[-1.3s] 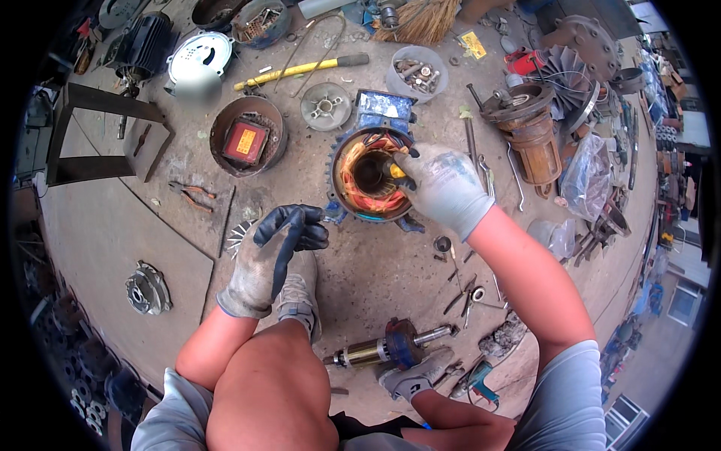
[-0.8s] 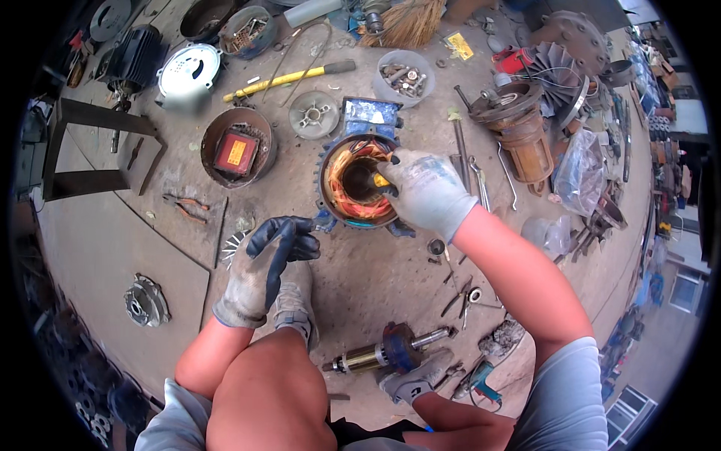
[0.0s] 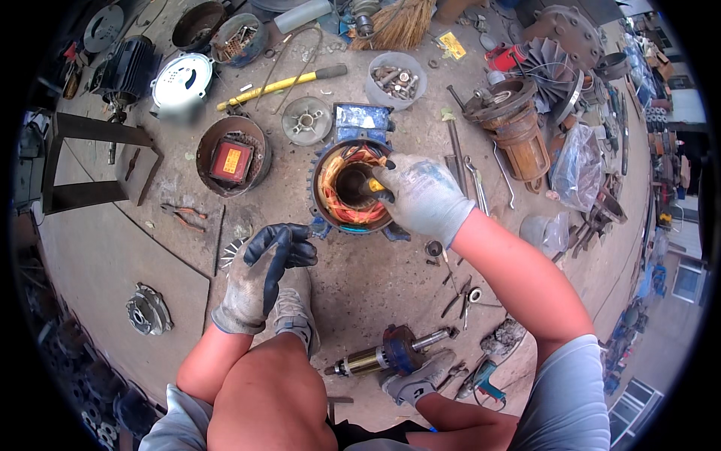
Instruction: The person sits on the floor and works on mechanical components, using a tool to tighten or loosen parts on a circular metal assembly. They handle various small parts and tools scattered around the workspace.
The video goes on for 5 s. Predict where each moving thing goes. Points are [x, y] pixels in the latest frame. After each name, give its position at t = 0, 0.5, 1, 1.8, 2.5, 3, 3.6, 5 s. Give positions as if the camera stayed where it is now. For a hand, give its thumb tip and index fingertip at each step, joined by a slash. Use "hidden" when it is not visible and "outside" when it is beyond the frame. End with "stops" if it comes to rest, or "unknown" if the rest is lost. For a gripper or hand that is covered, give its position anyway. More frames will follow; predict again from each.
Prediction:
yellow and black screwdriver: [374, 185] [374, 181] [376, 188] [383, 192] [369, 181] [372, 178] [409, 192] [509, 257]
left hand: [279, 233]/[302, 233] [278, 235]/[301, 233] [277, 234]/[301, 234] [276, 247]/[301, 247] [276, 243]/[300, 243] [277, 243]/[300, 242] [250, 244]/[275, 237] [191, 302]/[198, 275]
right hand: [387, 195]/[384, 178] [385, 191]/[383, 173] [388, 200]/[384, 181] [398, 205]/[394, 183] [387, 185]/[382, 175] [390, 186]/[384, 170] [446, 213]/[446, 181] outside/[548, 445]

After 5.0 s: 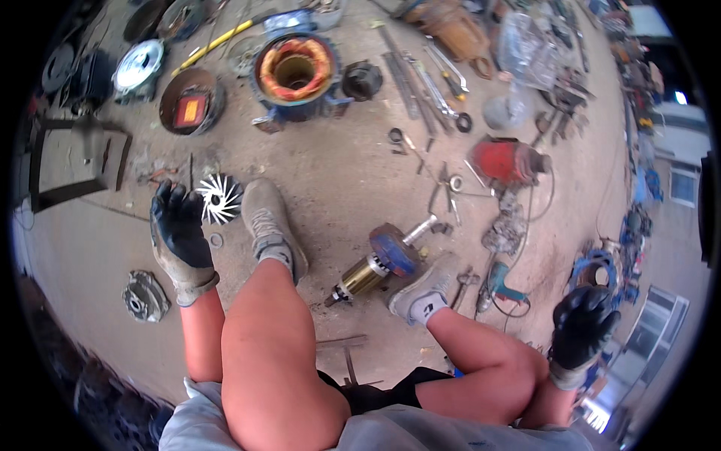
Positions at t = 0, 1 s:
left hand: [159, 211]/[165, 185] outside/[533, 447]
right hand: [619, 307]/[594, 300] outside/[488, 445]

